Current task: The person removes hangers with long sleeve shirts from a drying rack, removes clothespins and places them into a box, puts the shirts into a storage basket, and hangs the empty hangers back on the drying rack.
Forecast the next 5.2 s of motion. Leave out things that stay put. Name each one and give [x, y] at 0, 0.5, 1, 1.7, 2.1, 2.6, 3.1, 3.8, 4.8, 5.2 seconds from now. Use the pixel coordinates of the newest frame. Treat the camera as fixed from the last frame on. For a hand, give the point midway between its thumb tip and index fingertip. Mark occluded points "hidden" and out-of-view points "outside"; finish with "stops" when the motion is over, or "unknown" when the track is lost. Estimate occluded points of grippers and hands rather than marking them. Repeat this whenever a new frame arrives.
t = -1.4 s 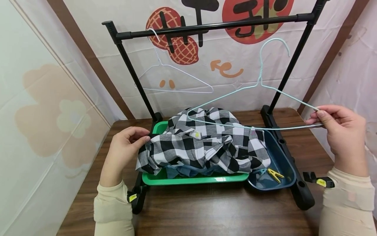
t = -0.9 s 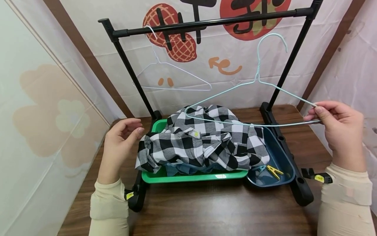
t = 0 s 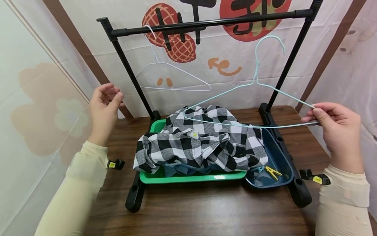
light blue wire hanger: [253, 104] [252, 105] [250, 106] [251, 103] [251, 102] [276, 92] [289, 82] [258, 91] [221, 87] [217, 80]
left hand: [111, 89] [107, 67] [112, 50] [115, 52] [117, 55] [119, 58] [121, 61] [122, 62] [123, 64] [123, 66]
right hand: [304, 108] [304, 108] [301, 108] [303, 107] [305, 106] [330, 102] [349, 93] [304, 98] [261, 86] [256, 76]

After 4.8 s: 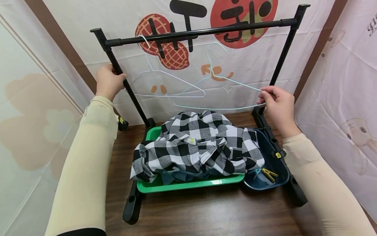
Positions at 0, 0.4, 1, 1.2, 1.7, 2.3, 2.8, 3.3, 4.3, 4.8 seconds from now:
light blue wire hanger: [214, 92] [211, 85] [208, 75] [209, 71] [210, 71] [211, 77] [213, 79] [215, 78] stops
left hand: [116, 72] [117, 74] [118, 75] [118, 75] [119, 76] [119, 77] [120, 78] stops
right hand: [253, 90] [248, 81] [244, 70] [246, 66] [248, 66] [249, 73] [251, 75] [250, 78] [247, 82] [248, 81]

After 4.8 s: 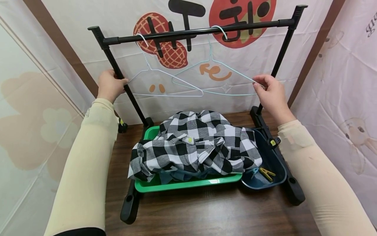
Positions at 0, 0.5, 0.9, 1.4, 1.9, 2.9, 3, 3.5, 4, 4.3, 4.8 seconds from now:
left hand: [120, 78] [120, 79] [120, 79] [120, 80] [121, 80] [118, 85] [119, 89] [117, 117] [122, 140] [128, 148] [136, 155]
right hand: [246, 81] [251, 77] [255, 79] [252, 95] [247, 113] [246, 120] [246, 121] [244, 123] [242, 125] [238, 128] [231, 139]

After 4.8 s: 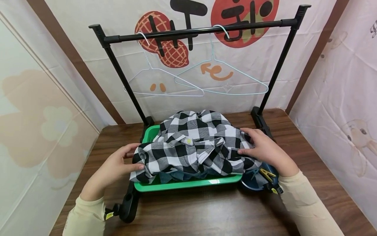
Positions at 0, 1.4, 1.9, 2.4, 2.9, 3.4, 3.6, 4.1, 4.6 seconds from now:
left hand: [136, 154] [153, 136] [174, 141] [177, 164] [178, 165] [178, 165] [179, 164] [178, 150] [171, 129]
right hand: [231, 139] [208, 127] [180, 137] [180, 165] [185, 167] [185, 163] [185, 163] [181, 158] [188, 131]

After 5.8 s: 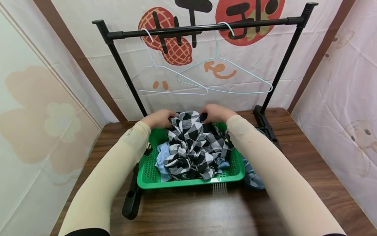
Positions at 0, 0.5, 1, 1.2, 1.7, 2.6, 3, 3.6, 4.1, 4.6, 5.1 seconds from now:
black and white checkered shirt: [193, 144] [193, 144] [192, 142] [192, 143] [194, 152] stops
left hand: [167, 122] [163, 118] [161, 119] [160, 123] [167, 150] [180, 169] [180, 170] [180, 172] [180, 171] [178, 165] [176, 157]
right hand: [194, 119] [194, 115] [196, 115] [199, 118] [205, 141] [202, 166] [201, 167] [201, 169] [204, 168] [204, 166] [205, 161]

